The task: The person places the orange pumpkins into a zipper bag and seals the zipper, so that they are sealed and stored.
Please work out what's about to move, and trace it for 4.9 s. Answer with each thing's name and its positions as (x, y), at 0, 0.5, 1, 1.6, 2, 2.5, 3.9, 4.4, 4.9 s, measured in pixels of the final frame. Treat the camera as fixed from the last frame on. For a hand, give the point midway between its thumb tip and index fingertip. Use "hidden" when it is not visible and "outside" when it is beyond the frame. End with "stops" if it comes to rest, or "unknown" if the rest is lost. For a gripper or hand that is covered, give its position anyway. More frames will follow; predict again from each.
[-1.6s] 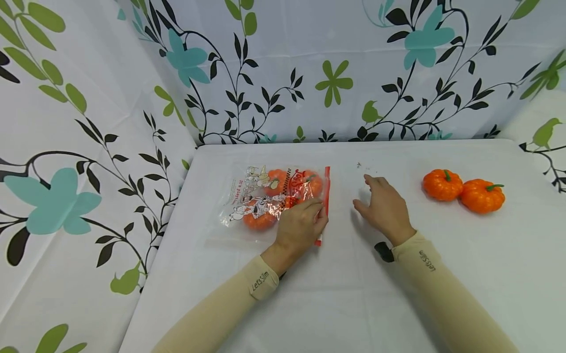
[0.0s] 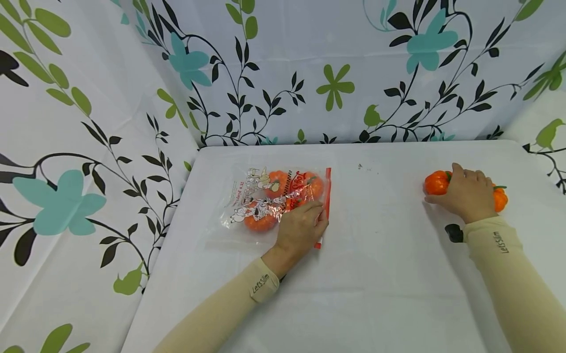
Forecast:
small orange pumpkin: (443, 185) (442, 183) (429, 178) (387, 181) (365, 190) (344, 202) (328, 209) (324, 210) (324, 209)
right hand: (436, 183) (435, 184) (419, 176) (384, 179) (362, 190) (341, 202) (322, 207) (315, 210) (329, 203)

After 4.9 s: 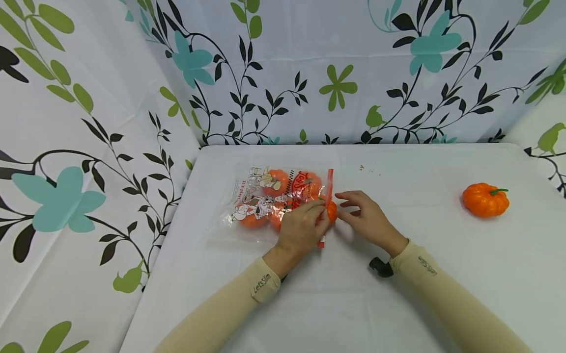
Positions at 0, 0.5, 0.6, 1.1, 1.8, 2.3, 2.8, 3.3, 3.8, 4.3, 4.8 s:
right hand: (330, 204) (327, 210) (326, 210) (320, 212) (316, 214) (338, 204) (387, 181) (440, 171) (467, 178) (480, 189) (484, 198)

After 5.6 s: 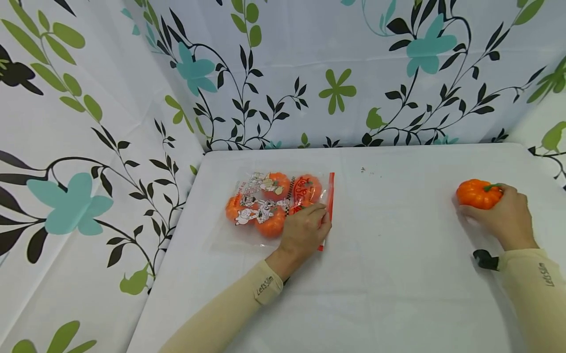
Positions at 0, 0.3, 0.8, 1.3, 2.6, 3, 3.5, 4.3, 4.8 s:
small orange pumpkin: (478, 194) (454, 187) (423, 188) (405, 191) (347, 200) (338, 201) (332, 196) (327, 193) (324, 192)
right hand: (477, 195) (453, 185) (421, 187) (402, 191) (346, 200) (335, 201) (332, 196) (328, 193) (328, 193)

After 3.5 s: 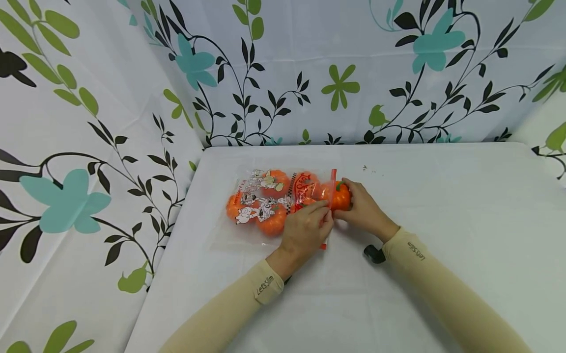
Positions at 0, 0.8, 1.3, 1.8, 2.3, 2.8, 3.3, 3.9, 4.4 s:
small orange pumpkin: (333, 196) (329, 193) (325, 191) (325, 192) (322, 190) (315, 188) (308, 188) stops
right hand: (333, 195) (329, 192) (330, 192) (336, 196) (329, 197) (325, 195) (322, 191) (326, 189) (335, 186)

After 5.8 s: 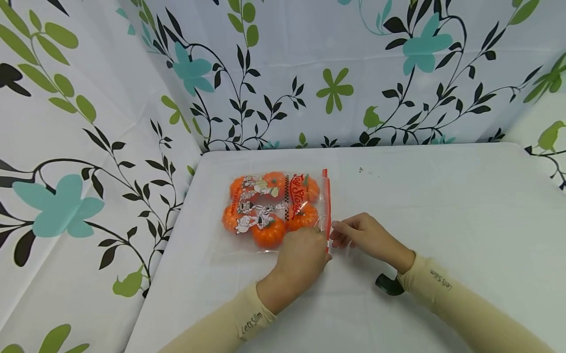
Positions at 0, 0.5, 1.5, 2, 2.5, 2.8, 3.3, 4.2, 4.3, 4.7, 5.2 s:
right hand: (328, 232) (324, 244) (323, 249) (322, 248) (322, 246) (323, 244) (325, 240) (320, 225) (319, 224) (319, 218) (320, 211)

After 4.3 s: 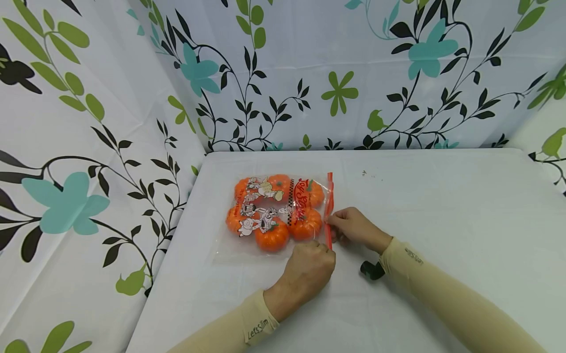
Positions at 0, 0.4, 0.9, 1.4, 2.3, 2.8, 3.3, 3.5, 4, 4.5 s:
small orange pumpkin: (309, 194) (309, 194) (309, 194) (309, 194) (309, 194) (309, 194) (309, 194) (315, 198) (319, 199) hidden
left hand: (325, 253) (324, 254) (325, 254) (326, 258) (329, 257) (328, 261) (330, 265) stops
right hand: (323, 225) (322, 220) (324, 213) (324, 206) (324, 196) (325, 191) (327, 186) (330, 184) (336, 183) unknown

